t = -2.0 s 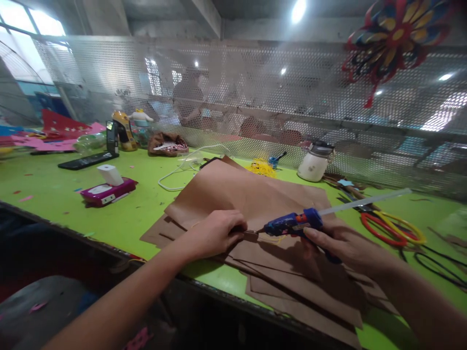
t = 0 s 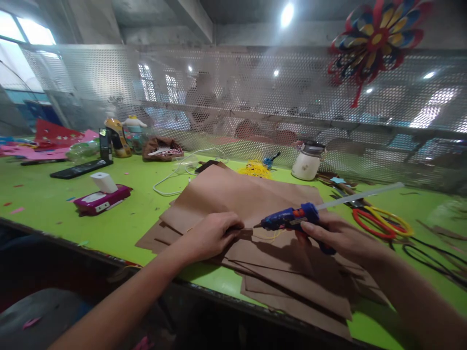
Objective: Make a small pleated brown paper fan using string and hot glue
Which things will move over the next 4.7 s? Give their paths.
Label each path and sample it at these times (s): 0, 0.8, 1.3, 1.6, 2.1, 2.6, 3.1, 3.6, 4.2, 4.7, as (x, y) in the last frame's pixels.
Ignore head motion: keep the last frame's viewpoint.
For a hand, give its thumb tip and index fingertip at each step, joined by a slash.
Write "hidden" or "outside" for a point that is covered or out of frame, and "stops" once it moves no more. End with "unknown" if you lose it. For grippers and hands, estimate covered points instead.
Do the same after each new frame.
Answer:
blue hot glue gun: (295, 217) (290, 217) (291, 217) (291, 218) (288, 221) (286, 222) (288, 224) (288, 225) (289, 219) (289, 220)
left hand: (241, 232)/(241, 232) (241, 233)/(241, 231) (242, 231)/(239, 231) (241, 230)/(243, 230) (238, 233)/(241, 233) (239, 234)/(241, 234) (239, 234)/(241, 234) (239, 234)/(241, 234) (237, 233)/(236, 236) (238, 237)/(237, 240)
right hand: (300, 227)/(303, 246) (292, 220)/(295, 245) (295, 222)/(296, 245) (294, 226)/(296, 250) (292, 230)/(297, 251) (291, 234)/(296, 255) (293, 234)/(299, 254) (291, 236)/(297, 252) (292, 228)/(298, 252) (291, 230)/(299, 255)

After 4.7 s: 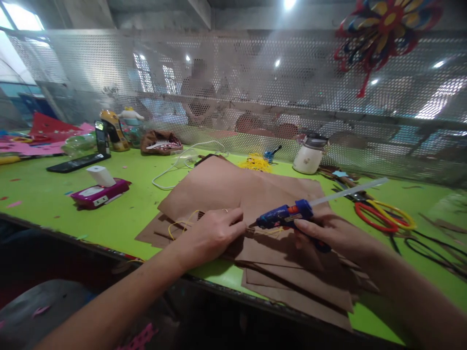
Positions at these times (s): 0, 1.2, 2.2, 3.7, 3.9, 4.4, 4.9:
blue hot glue gun: (290, 214) (289, 215) (323, 181) (296, 185) (298, 184) (309, 187) (309, 187)
pleated brown paper fan: (246, 232) (246, 232) (245, 231) (239, 231) (242, 233) (247, 233) (245, 245)
left hand: (238, 230)/(237, 234) (239, 231)/(236, 235) (235, 229)/(237, 234) (231, 232)/(234, 233) (234, 233)/(236, 234) (240, 232)/(239, 233) (240, 242)/(238, 243)
right hand: (293, 224)/(300, 248) (294, 226)/(298, 247) (316, 193)/(315, 190) (303, 186)/(299, 182) (305, 182)/(298, 178) (272, 241)/(267, 230) (266, 276)/(266, 273)

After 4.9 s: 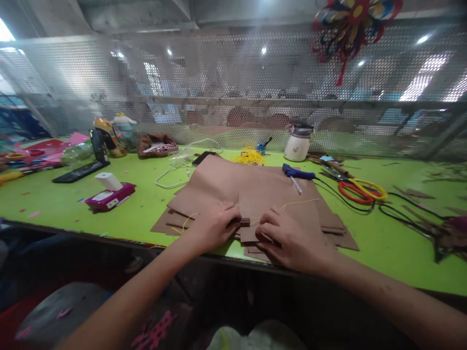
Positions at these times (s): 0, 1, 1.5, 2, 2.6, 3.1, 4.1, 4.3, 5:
yellow string: (289, 204) (289, 204) (289, 204) (289, 204) (289, 204) (289, 204) (296, 221) (306, 223) (187, 222)
left hand: (240, 223)/(238, 224) (236, 228)/(235, 233) (235, 228)/(237, 233) (232, 227)/(237, 231) (231, 228)/(231, 233) (236, 228)/(238, 229) (235, 224)/(237, 227) (236, 224)/(236, 227) (238, 221)/(235, 226)
right hand: (262, 245)/(262, 243) (252, 236)/(257, 246) (251, 228)/(253, 235) (248, 224)/(251, 228) (248, 220)/(249, 226) (247, 221)/(248, 226) (298, 229)/(310, 230) (313, 225)/(323, 229) (270, 225)/(273, 230)

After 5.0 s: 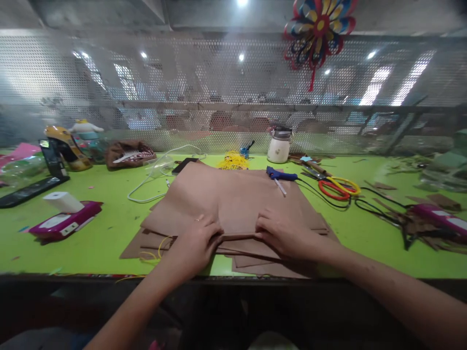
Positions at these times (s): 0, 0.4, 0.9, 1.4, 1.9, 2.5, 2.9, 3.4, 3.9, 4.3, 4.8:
pleated brown paper fan: (232, 236) (231, 236) (226, 236) (230, 234) (231, 233) (231, 231) (229, 227) (230, 227) (229, 224) stops
yellow string: (158, 253) (156, 250) (157, 249) (159, 250) (163, 236) (165, 232) (160, 236) (157, 234) (158, 231) stops
left hand: (223, 235)/(221, 240) (222, 233)/(220, 241) (221, 236)/(219, 242) (221, 232)/(219, 240) (219, 234)/(222, 237) (225, 233)/(223, 238) (220, 225)/(217, 234) (222, 230)/(220, 234) (222, 222)/(220, 229) stops
right hand: (257, 235)/(262, 239) (257, 234)/(250, 235) (231, 237)/(230, 239) (265, 227)/(266, 233) (268, 224)/(270, 229) (270, 230)/(265, 233) (265, 220)/(265, 225) (271, 225)/(268, 225) (270, 219)/(268, 217) (264, 209)/(267, 216) (270, 212)/(270, 217)

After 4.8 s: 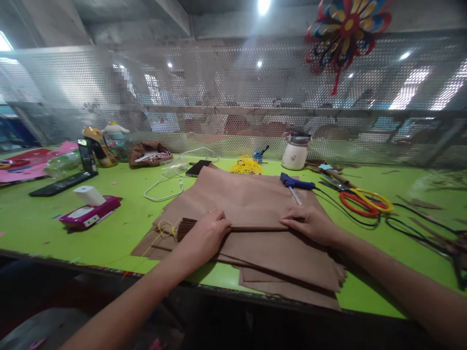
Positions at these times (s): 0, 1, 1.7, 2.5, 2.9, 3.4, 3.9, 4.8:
pleated brown paper fan: (238, 227) (237, 227) (238, 225) (238, 221) (234, 221) (235, 221) (235, 217) (235, 209)
yellow string: (166, 230) (164, 230) (163, 226) (168, 222) (166, 223) (168, 221) (167, 220) (168, 211)
left hand: (229, 227)/(227, 235) (229, 229)/(232, 228) (231, 224)/(232, 226) (229, 220)/(228, 224) (225, 224)/(230, 223) (228, 219)/(227, 222) (231, 216)/(229, 220) unknown
right hand: (284, 222)/(283, 228) (279, 223)/(277, 227) (274, 225)/(273, 230) (274, 220)/(274, 225) (269, 223)/(270, 227) (268, 221)/(268, 227) (269, 220)/(271, 225) (267, 222)/(262, 212)

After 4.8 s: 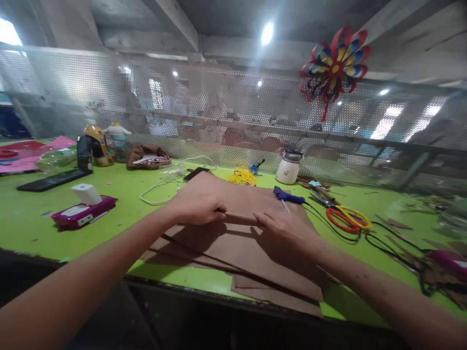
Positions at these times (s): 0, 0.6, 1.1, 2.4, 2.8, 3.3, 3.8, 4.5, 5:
pleated brown paper fan: (232, 218) (237, 205) (230, 193) (231, 190) (237, 191) (244, 180) (242, 184) (218, 192) (219, 195)
yellow string: (169, 215) (172, 208) (176, 207) (175, 218) (190, 224) (240, 148) (239, 152) (223, 266) (222, 255)
right hand: (261, 232)/(257, 222) (265, 225)/(260, 217) (268, 220)/(257, 205) (254, 235)/(246, 215) (260, 190)/(239, 182) (261, 193)/(241, 188) (270, 193)/(256, 188) (236, 224)/(238, 239) (242, 221)/(236, 237)

